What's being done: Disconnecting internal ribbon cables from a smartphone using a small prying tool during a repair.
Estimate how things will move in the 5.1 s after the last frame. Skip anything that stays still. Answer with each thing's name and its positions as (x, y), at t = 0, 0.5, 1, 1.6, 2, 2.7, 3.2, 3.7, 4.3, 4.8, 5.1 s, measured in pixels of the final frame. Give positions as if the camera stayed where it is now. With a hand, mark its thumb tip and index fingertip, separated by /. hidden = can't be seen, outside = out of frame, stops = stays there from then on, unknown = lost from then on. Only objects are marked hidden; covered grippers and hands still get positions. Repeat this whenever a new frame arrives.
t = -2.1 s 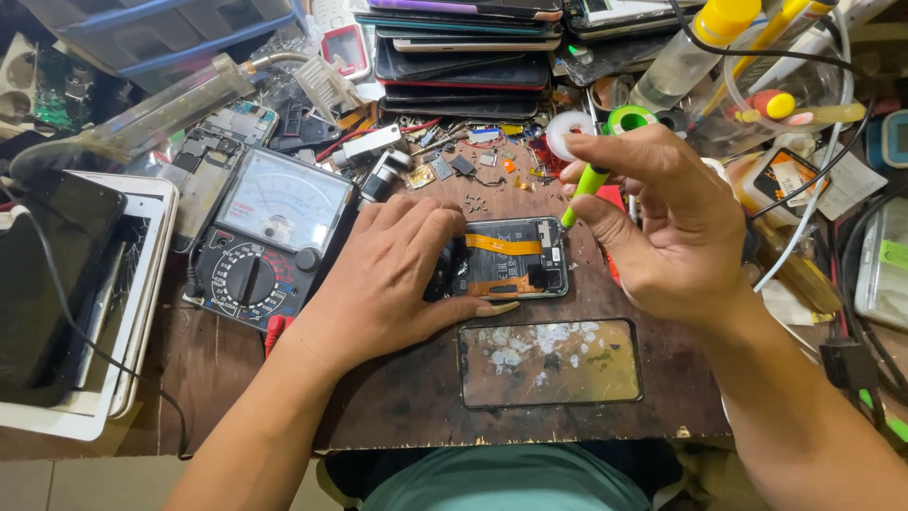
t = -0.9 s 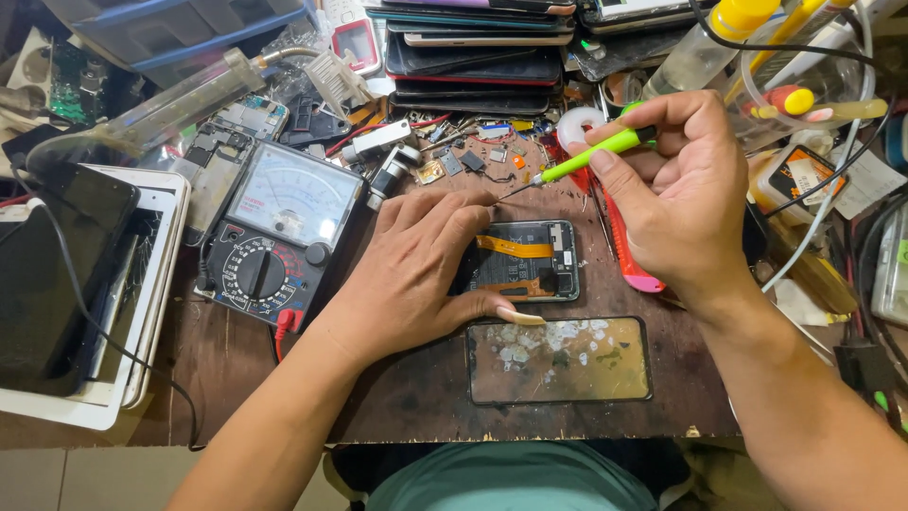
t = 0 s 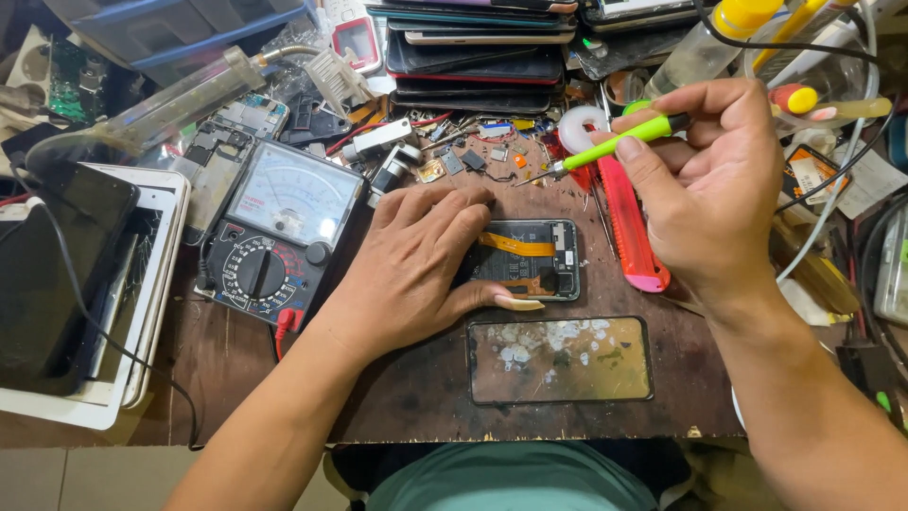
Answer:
green precision screwdriver: (603, 150) (644, 182) (621, 200) (621, 199) (600, 225) (595, 223) (596, 212) (592, 226) (596, 209) (590, 222) (588, 221)
right hand: (624, 140)/(669, 106) (631, 185)/(728, 127) (612, 202)/(686, 153) (611, 198)/(684, 150) (587, 249)/(655, 212) (605, 235)/(637, 207) (629, 195)/(606, 175) (601, 246)/(612, 216) (612, 216)/(604, 182) (597, 226)/(603, 201) (596, 244)/(602, 197)

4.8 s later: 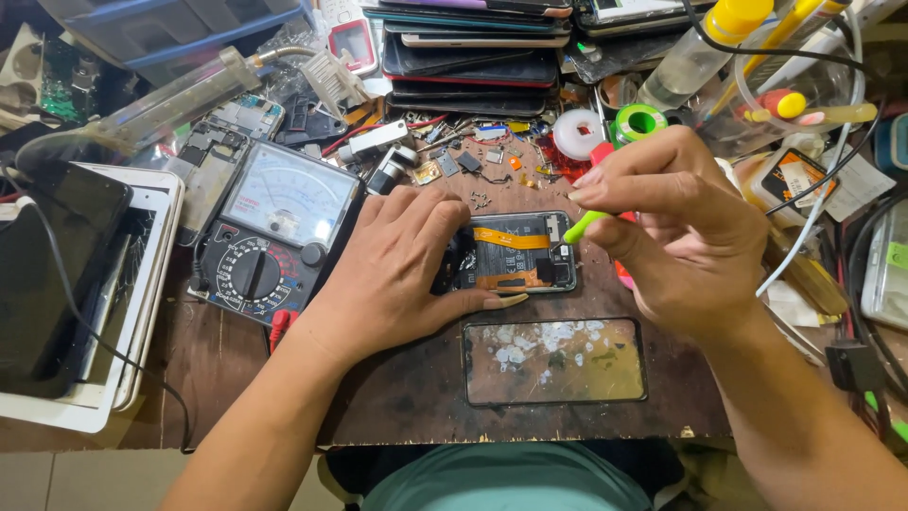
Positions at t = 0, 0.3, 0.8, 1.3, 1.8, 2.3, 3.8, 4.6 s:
green precision screwdriver: (585, 224) (583, 223) (588, 214) (592, 207) (591, 202) (614, 159) (575, 169) (595, 158)
left hand: (503, 298)/(458, 229) (502, 299)/(459, 227) (503, 299)/(461, 227) (500, 298)/(458, 229) (501, 295)/(459, 229) (505, 306)/(464, 234) (508, 324)/(485, 229) (505, 307)/(480, 222)
right hand: (591, 228)/(597, 203) (590, 246)/(596, 199) (605, 204)/(593, 179) (602, 231)/(600, 179) (583, 209)/(600, 152) (627, 149)/(672, 116) (591, 162)/(626, 138) (617, 149)/(660, 125)

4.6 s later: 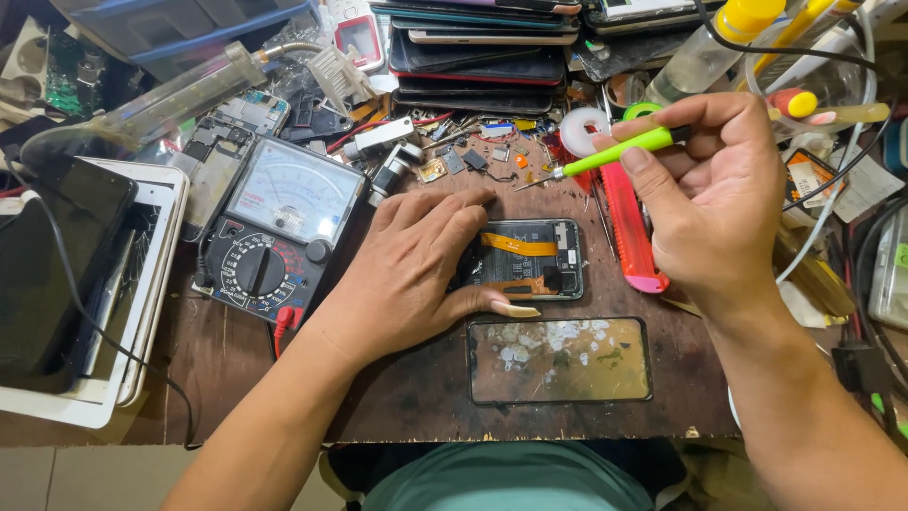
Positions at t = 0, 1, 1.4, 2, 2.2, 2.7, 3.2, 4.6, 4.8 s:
green precision screwdriver: (604, 156) (633, 209) (630, 209) (629, 211) (627, 214) (610, 224) (616, 225) (607, 224) (610, 211)
left hand: (512, 306)/(487, 220) (500, 294)/(465, 227) (498, 294)/(464, 225) (500, 294)/(463, 231) (499, 294)/(462, 229) (502, 295)/(465, 229) stops
right hand: (627, 147)/(671, 123) (623, 214)/(662, 174) (621, 214)/(675, 169) (620, 218)/(681, 171) (616, 224)/(669, 179) (632, 224)/(667, 201) (620, 249)/(655, 198) (613, 248)/(618, 204) (639, 201)/(616, 172)

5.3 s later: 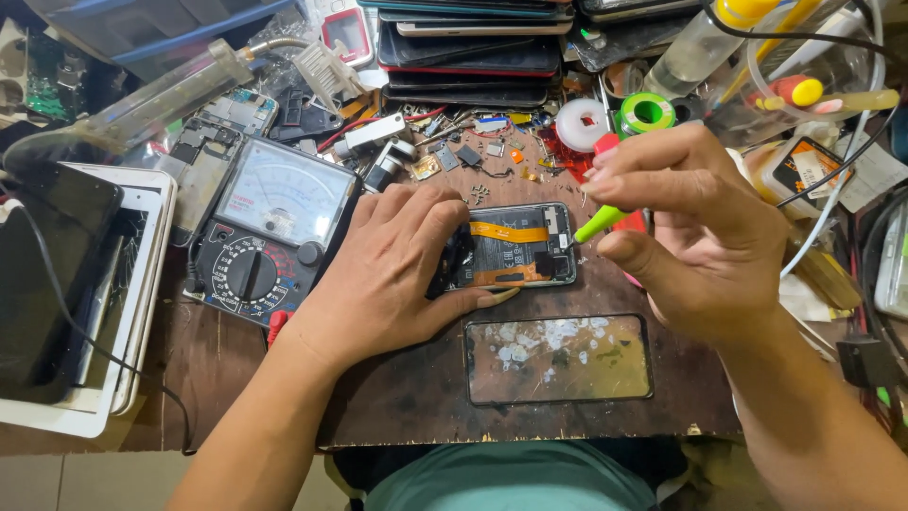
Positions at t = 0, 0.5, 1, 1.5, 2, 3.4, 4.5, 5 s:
green precision screwdriver: (602, 220) (598, 222) (602, 213) (598, 222) (603, 215) (639, 181) (574, 170) (572, 170)
left hand: (496, 297)/(459, 225) (494, 295)/(458, 226) (495, 297)/(458, 227) (495, 300)/(458, 228) (495, 300)/(458, 228) (495, 301)/(461, 229) (505, 328)/(481, 223) (508, 326)/(482, 224)
right hand: (607, 242)/(610, 192) (608, 225)/(613, 191) (618, 224)/(608, 183) (608, 211)/(610, 196) (619, 234)/(608, 186) (633, 191)/(679, 124) (581, 164)/(629, 136) (582, 163)/(630, 135)

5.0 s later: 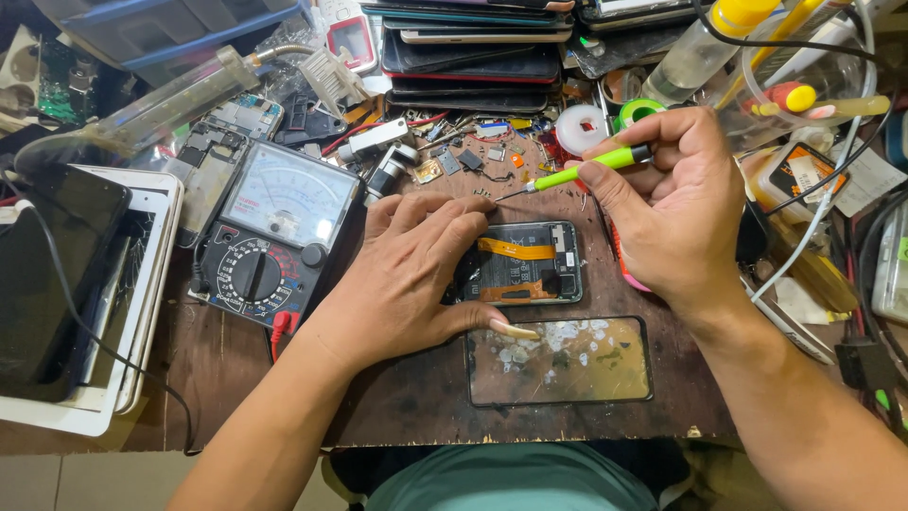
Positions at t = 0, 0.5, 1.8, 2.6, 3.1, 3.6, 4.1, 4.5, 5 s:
green precision screwdriver: (573, 173) (644, 157) (629, 222) (630, 220) (616, 246) (607, 242) (600, 254) (614, 231) (607, 254)
opened smartphone with orange ribbon cables: (512, 264) (512, 263) (508, 242) stops
left hand: (510, 326)/(484, 226) (502, 327)/(468, 232) (492, 293)/(454, 235) stops
right hand: (582, 166)/(629, 139) (646, 134)/(730, 98) (612, 223)/(686, 179) (615, 219)/(684, 176) (616, 260)/(675, 230) (622, 259)/(638, 219) (625, 257)/(618, 240) (645, 216)/(612, 201) (613, 272)/(620, 243)

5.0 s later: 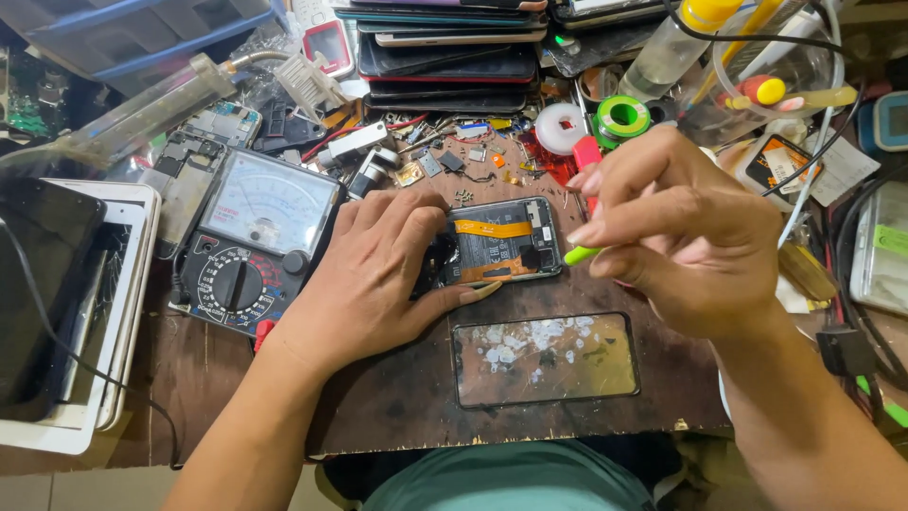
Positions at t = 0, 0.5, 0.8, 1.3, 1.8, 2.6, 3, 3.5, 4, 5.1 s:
green precision screwdriver: (582, 253) (580, 237) (578, 234) (574, 252) (579, 248) (579, 243) (571, 253) (576, 236) (612, 186) (549, 178)
left hand: (476, 291)/(437, 235) (476, 290)/(437, 236) (475, 291)/(438, 234) (477, 290)/(437, 238) (475, 293)/(438, 237) (476, 291)/(438, 236) (475, 290)/(438, 234) (477, 294)/(439, 235) (476, 293)/(441, 237) (488, 332)/(465, 217)
right hand: (589, 271)/(594, 242) (596, 225)/(565, 202) (591, 228)/(564, 198) (590, 281)/(581, 239) (597, 246)/(577, 221) (593, 266)/(577, 223) (579, 280)/(578, 235) (587, 235)/(570, 194) (601, 197)/(639, 127) (554, 173)/(599, 152)

